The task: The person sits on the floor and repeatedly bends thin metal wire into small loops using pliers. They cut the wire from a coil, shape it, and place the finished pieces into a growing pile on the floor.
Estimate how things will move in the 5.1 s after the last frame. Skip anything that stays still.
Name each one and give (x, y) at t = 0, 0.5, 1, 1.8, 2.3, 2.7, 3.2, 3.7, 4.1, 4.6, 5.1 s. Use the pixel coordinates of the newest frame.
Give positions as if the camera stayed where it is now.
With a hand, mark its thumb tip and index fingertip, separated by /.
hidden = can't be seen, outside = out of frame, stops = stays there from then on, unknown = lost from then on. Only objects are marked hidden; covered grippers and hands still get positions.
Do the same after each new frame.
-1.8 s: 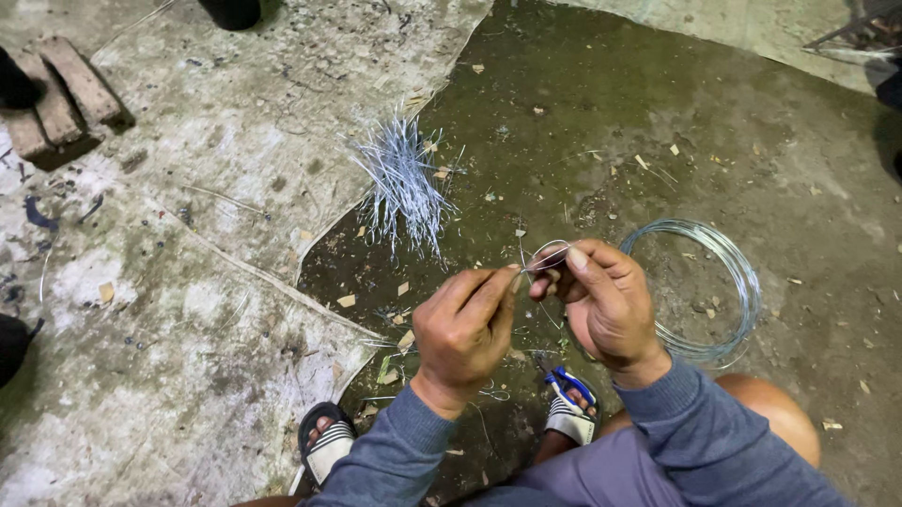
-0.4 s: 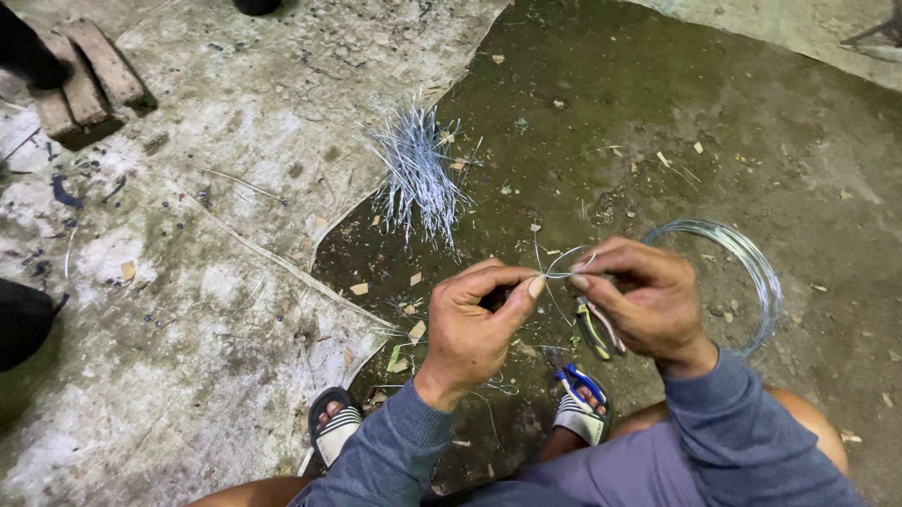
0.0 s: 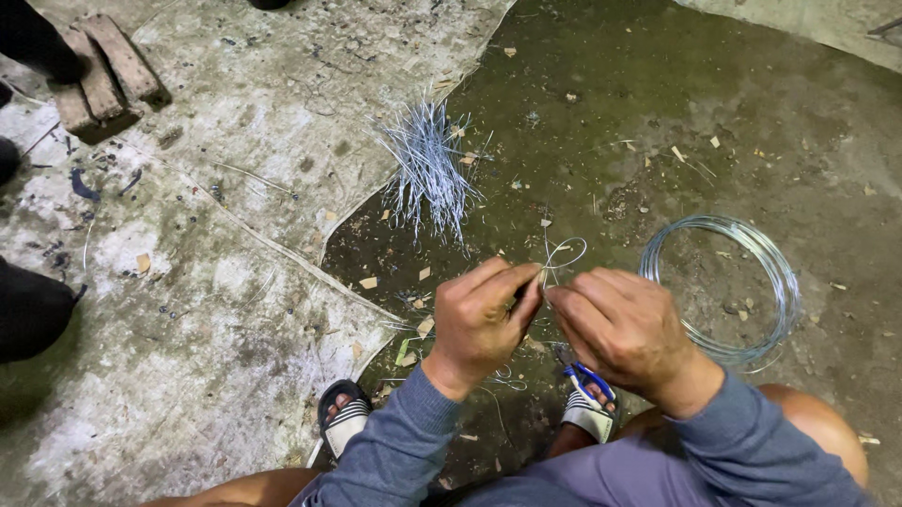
three-strand twisted wire piece: (545, 269) (564, 306) (560, 279) (550, 272) (556, 281) (558, 298) (539, 265) (554, 295) (558, 308) (559, 294) (564, 309)
left hand: (537, 279)/(537, 266) (557, 317)/(559, 307) (545, 289)/(549, 276) (537, 278)/(541, 267) (535, 291)/(542, 279) (546, 303)/(553, 291) (527, 270)/(529, 259) (544, 299)/(543, 289) (549, 312)/(550, 300) (544, 301)/(546, 292) (552, 318)/(558, 304)
right hand: (557, 307)/(553, 293) (578, 296)/(569, 294) (577, 305)/(579, 296) (563, 291)/(553, 288) (569, 290)/(576, 275) (560, 297)/(552, 304) (569, 313)/(576, 292) (565, 306)/(567, 289) (564, 297)/(557, 317) (565, 307)/(572, 287) (575, 328)/(577, 312)

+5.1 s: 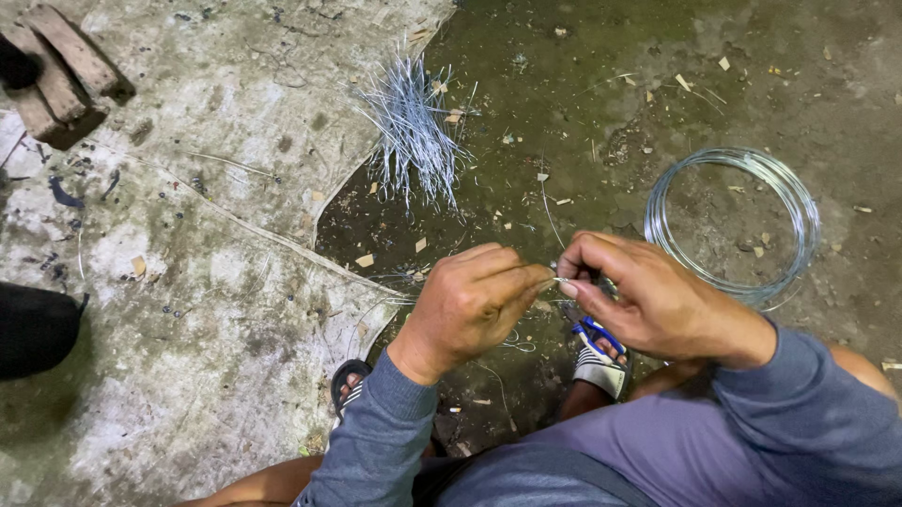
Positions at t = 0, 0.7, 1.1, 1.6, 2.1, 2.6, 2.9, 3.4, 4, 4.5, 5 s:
blue-handled pliers: (591, 332) (591, 332) (591, 332) (591, 332) (591, 332) (591, 332) (591, 332) (591, 332) (591, 332) (574, 317) (568, 320)
three-strand twisted wire piece: (555, 277) (560, 268) (558, 269) (567, 283) (564, 278) (561, 276) (483, 195) (509, 139) (564, 157) (577, 128) (601, 121)
left hand: (541, 290)/(546, 275) (543, 275)/(547, 264) (548, 280)/(549, 267) (556, 294)/(556, 282) (557, 287)/(552, 278) (553, 282)/(548, 274) (549, 249)/(535, 229) (579, 269)/(566, 218) (562, 256)/(565, 230) (551, 250)/(546, 235) (533, 249)/(529, 229)
right hand: (571, 295)/(571, 278) (569, 279)/(577, 262) (571, 275)/(573, 268) (576, 279)/(574, 292) (572, 274)/(572, 282) (575, 283)/(583, 272) (605, 239)/(607, 238) (586, 242)/(574, 244) (598, 223)/(569, 234) (585, 331)/(591, 304) (586, 323)/(589, 303)

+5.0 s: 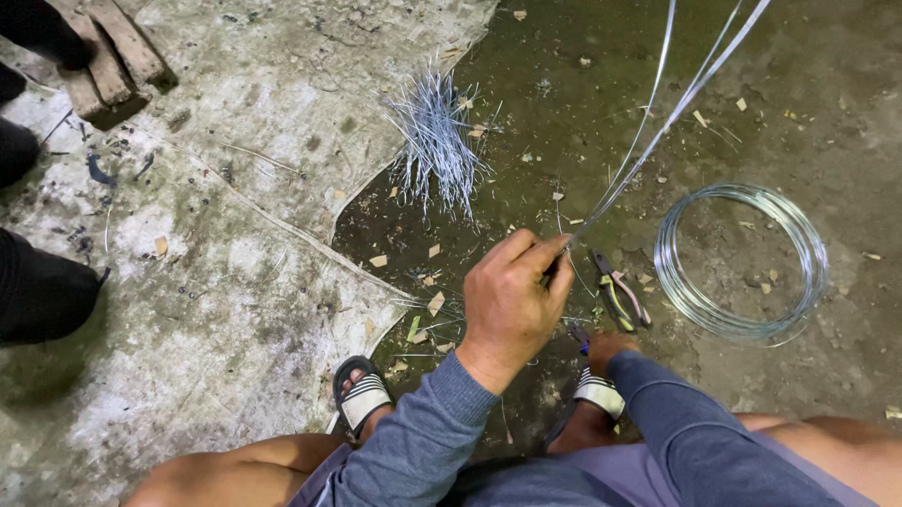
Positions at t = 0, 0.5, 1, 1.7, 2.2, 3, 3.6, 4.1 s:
blue-handled pliers: (582, 339) (580, 267) (586, 288) (592, 285) (598, 286) (608, 292) stops
three-strand twisted wire piece: (645, 141) (578, 115) (604, 126) (631, 150) (641, 160) (648, 170) (661, 166) (653, 170)
left hand: (567, 256)/(565, 237) (542, 228)/(540, 212) (533, 241)/(533, 219) (543, 256)/(544, 232) (540, 250)/(541, 233) (552, 250)/(563, 266) (554, 250)/(554, 253) (557, 252)/(563, 264)
right hand: (595, 349)/(599, 329) (577, 286)/(589, 284) (585, 311)/(585, 291) (586, 308)/(595, 293) (591, 309)/(602, 300) (601, 309)/(605, 297) (592, 316)/(590, 303) (590, 314)/(593, 289)

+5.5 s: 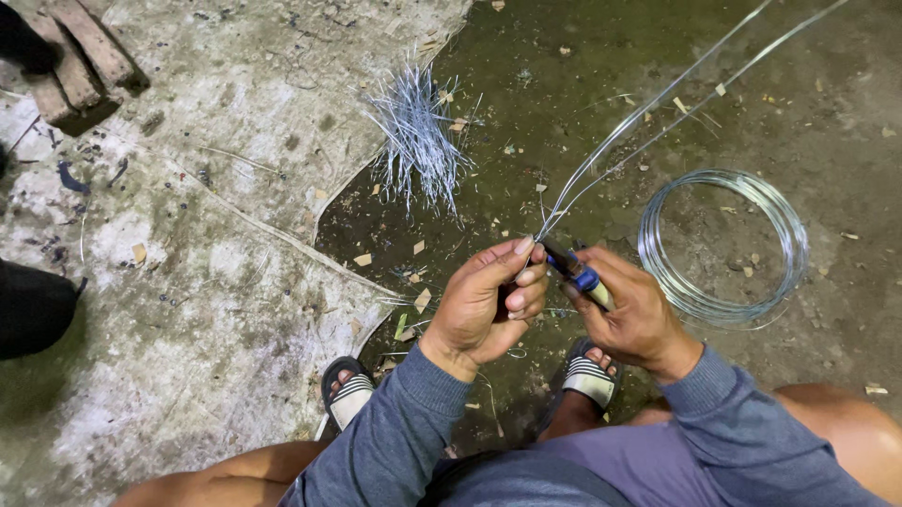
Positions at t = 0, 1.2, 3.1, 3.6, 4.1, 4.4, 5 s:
blue-handled pliers: (579, 275) (569, 359) stops
three-strand twisted wire piece: (641, 130) (539, 135) hidden hidden hidden hidden (622, 192)
looped wire piece: hidden (466, 299) (466, 299) (466, 299) (473, 290) (510, 223) (574, 208)
left hand: (522, 245)/(539, 260) (539, 260)/(536, 249) (460, 335)/(469, 318) (509, 320)/(512, 314) (505, 296)/(506, 294) (506, 241)/(506, 228) (551, 233)/(560, 207)
right hand: (573, 294)/(572, 272) (559, 259)/(544, 263) unknown

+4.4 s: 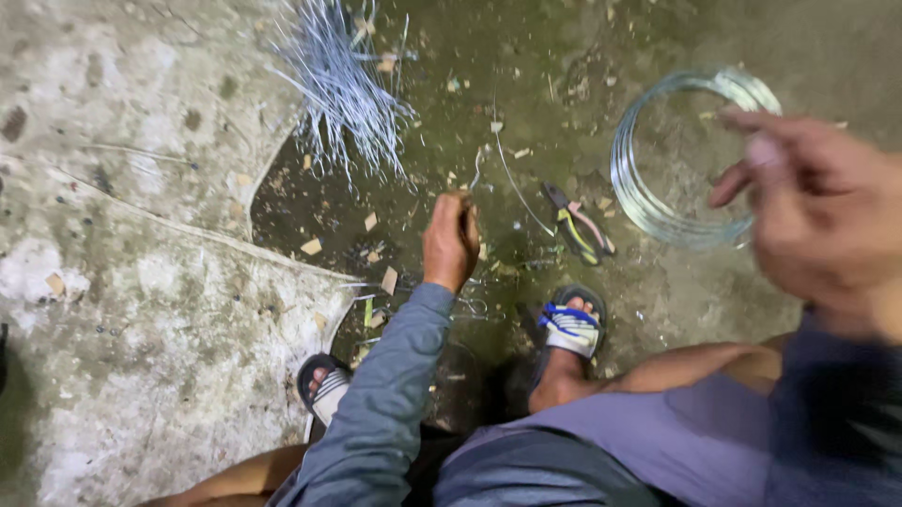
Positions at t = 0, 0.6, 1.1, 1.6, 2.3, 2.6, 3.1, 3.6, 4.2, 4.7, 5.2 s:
three-strand twisted wire piece: hidden (604, 173) (540, 225) (411, 243) (375, 275) (376, 257) (393, 245) (373, 280) (379, 272) (377, 251) (392, 244)
looped wire piece: (471, 190) (543, 210) (515, 239) (399, 243) (363, 283) (361, 264) (380, 253) (366, 268) (379, 272) (377, 250) (401, 259)
left hand: (470, 213)/(468, 197) (517, 242)/(525, 206) (516, 262)/(501, 217) (356, 244)/(379, 223) (163, 258)/(171, 229) (172, 253)/(182, 220) (181, 240)/(193, 204) (169, 244)/(191, 226) (177, 240)/(202, 231) (202, 223)/(227, 199) (549, 288)/(543, 256)
right hand: (755, 149)/(734, 126) (630, 207)/(611, 165) (569, 240)/(570, 224) (497, 302)/(501, 291) (524, 301)/(525, 303) (532, 285)/(530, 284) (540, 274)/(537, 273) (518, 303)/(498, 267) (507, 288)/(500, 293) (519, 277)/(510, 282) (570, 253)/(565, 246)

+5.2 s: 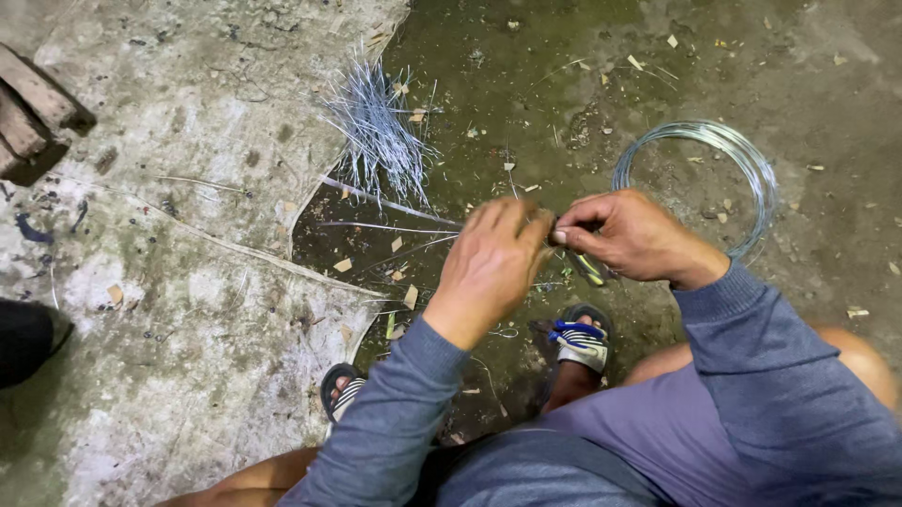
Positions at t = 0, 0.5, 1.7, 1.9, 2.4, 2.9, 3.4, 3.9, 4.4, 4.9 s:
three-strand twisted wire piece: (423, 223) (424, 259) (583, 202) (582, 193) (571, 173) (581, 182) (581, 179) (579, 180) (580, 176) (709, 69)
looped wire piece: (430, 230) (430, 268) (483, 218) (478, 218) (460, 209) (462, 212) (465, 217) (468, 215) (461, 215) (326, 175)
left hand: (542, 247)/(536, 222) (524, 276)/(530, 264) (474, 231)/(478, 220) (469, 230)/(474, 220) (450, 224)/(455, 213) (443, 224)/(450, 218) (449, 227)/(460, 217) (453, 229)/(460, 218) (449, 226)/(454, 215) (308, 189)/(309, 178)
right hand: (561, 237)/(558, 237) (561, 263)/(558, 259) (606, 210)/(614, 205) (607, 214)/(619, 152) (636, 205)/(620, 198) (666, 187)/(659, 185) (673, 185)/(662, 182) (670, 188)/(658, 185) (665, 195)/(650, 189) (773, 119)/(756, 128)

